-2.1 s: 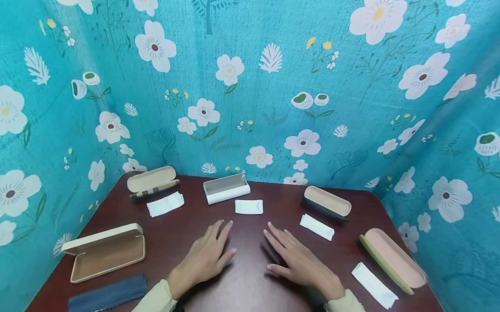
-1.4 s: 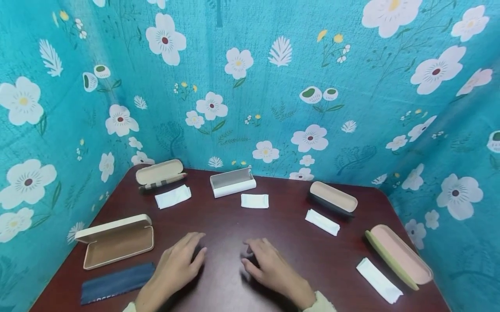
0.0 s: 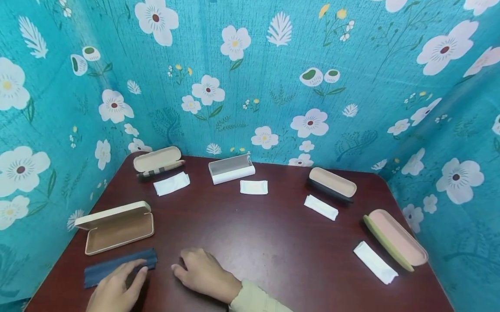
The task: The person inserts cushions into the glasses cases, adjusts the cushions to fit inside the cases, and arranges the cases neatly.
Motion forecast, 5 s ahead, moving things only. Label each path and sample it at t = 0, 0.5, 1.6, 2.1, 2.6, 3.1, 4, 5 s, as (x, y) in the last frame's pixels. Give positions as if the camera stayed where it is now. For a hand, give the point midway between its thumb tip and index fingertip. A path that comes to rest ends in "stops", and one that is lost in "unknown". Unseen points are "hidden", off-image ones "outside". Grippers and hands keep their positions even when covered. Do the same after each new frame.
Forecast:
dark blue folded cloth: (119, 266) (119, 266) (120, 264) (120, 264) (119, 265) (119, 265) (122, 267) (118, 240)
right hand: (182, 269) (163, 267) (155, 250) (156, 252) (157, 256) (157, 256) (160, 257) (158, 231)

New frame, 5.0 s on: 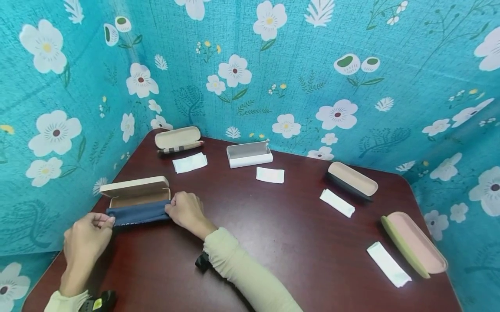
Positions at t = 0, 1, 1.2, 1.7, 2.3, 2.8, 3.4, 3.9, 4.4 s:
dark blue folded cloth: (139, 213) (137, 202) (137, 203) (137, 203) (138, 204) (138, 206) stops
left hand: (112, 220) (111, 209) (112, 209) (113, 210) (116, 214) (111, 212) (109, 186) (124, 182) (124, 185)
right hand: (176, 209) (169, 197) (168, 198) (166, 198) (168, 200) (166, 202) (157, 175) (153, 178) (151, 178)

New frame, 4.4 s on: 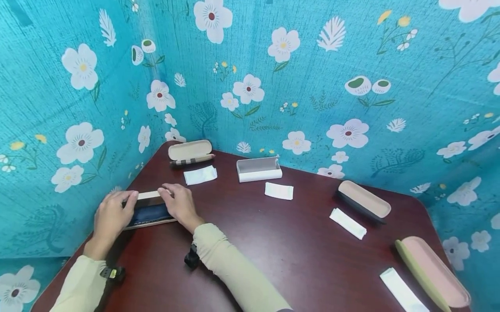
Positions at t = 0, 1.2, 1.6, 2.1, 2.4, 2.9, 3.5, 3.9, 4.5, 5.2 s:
beige rectangular glasses case: (148, 208) (151, 212) (150, 212) (152, 213) (151, 214) (154, 214) (135, 209) stops
left hand: (138, 193) (138, 202) (139, 204) (139, 213) (140, 218) (142, 217) (156, 205) (176, 191) (184, 183) (184, 182)
right hand: (164, 187) (163, 200) (163, 203) (165, 209) (168, 213) (169, 216) (178, 207) (191, 195) (205, 187) (216, 174)

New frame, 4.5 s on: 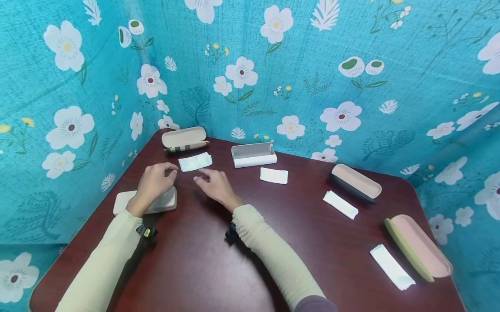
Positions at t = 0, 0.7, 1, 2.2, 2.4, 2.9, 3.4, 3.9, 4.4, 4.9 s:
right hand: (200, 174) (211, 161) (213, 161) (213, 158) (213, 159) (214, 161) (215, 161) (212, 168) (206, 166) (211, 155)

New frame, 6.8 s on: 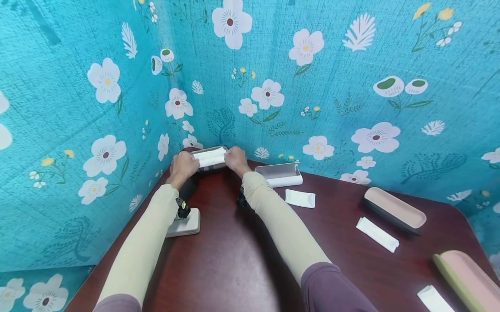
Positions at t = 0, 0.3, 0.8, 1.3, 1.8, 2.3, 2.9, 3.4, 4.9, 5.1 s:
white folded cloth: (210, 158) (209, 157) (209, 157) (210, 158) (210, 162) (209, 163) (211, 169) stops
left hand: (199, 164) (196, 163) (196, 163) (198, 165) (198, 166) (200, 167) (201, 148) (210, 156) (210, 165) (209, 165)
right hand: (233, 156) (231, 156) (230, 157) (228, 157) (227, 159) (225, 159) (220, 152) (217, 159) (218, 165) (218, 166)

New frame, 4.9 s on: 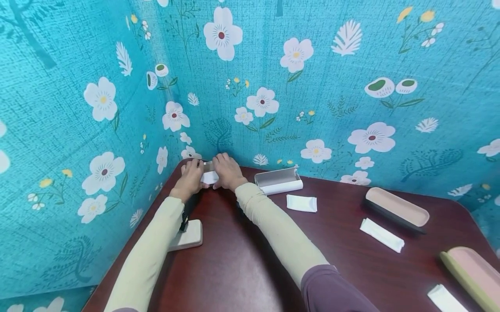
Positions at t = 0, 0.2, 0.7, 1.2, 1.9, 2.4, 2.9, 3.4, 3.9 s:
left hand: (209, 174) (208, 174) (207, 174) (207, 175) (204, 175) (203, 181) (210, 179) (216, 180) (223, 187)
right hand: (217, 173) (218, 174) (218, 175) (218, 175) (218, 176) (219, 175) (216, 179) (218, 181) (224, 188)

